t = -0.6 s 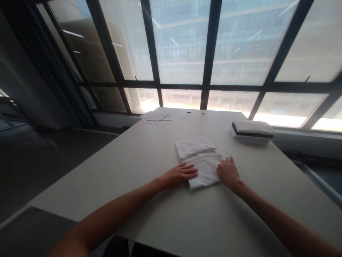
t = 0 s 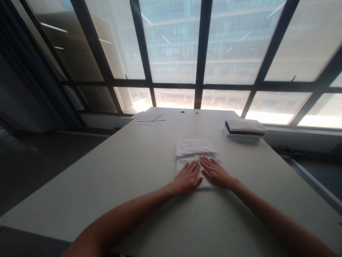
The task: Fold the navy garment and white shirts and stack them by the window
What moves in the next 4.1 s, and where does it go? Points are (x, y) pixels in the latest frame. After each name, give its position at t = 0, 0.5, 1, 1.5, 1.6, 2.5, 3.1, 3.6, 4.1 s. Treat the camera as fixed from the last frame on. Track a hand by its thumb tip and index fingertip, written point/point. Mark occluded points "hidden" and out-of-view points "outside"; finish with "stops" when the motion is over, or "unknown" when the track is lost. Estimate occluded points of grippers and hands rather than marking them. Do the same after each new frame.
white folded shirt: (198, 158) (200, 165) (199, 165) (201, 164) (201, 162) (201, 166) (206, 170) (204, 171) (202, 171)
left hand: (204, 179)/(202, 164) (178, 179)/(177, 167) (184, 149)/(179, 150) (187, 152)/(185, 145) (187, 155)/(185, 142) (185, 160)/(185, 158) (202, 170)/(205, 161) (205, 177)/(205, 163) (189, 159)/(187, 152)
right hand: (203, 171)/(198, 161) (221, 155)/(218, 155) unknown

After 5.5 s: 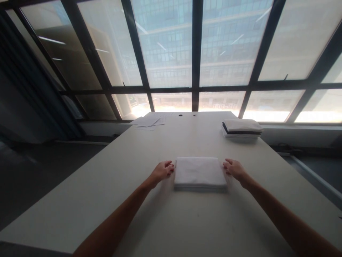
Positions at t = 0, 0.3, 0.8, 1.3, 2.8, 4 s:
white folded shirt: (199, 172) (200, 172) (202, 170) (197, 167) (241, 120) (241, 120)
left hand: (176, 165)/(176, 163) (181, 174)/(182, 174) (187, 171)/(183, 161) (185, 169)/(180, 160) unknown
right hand: (223, 162)/(221, 162) (219, 168)/(219, 168) (219, 162)/(217, 162) (217, 170)/(212, 164) (260, 118)/(261, 118) (199, 156)/(199, 150)

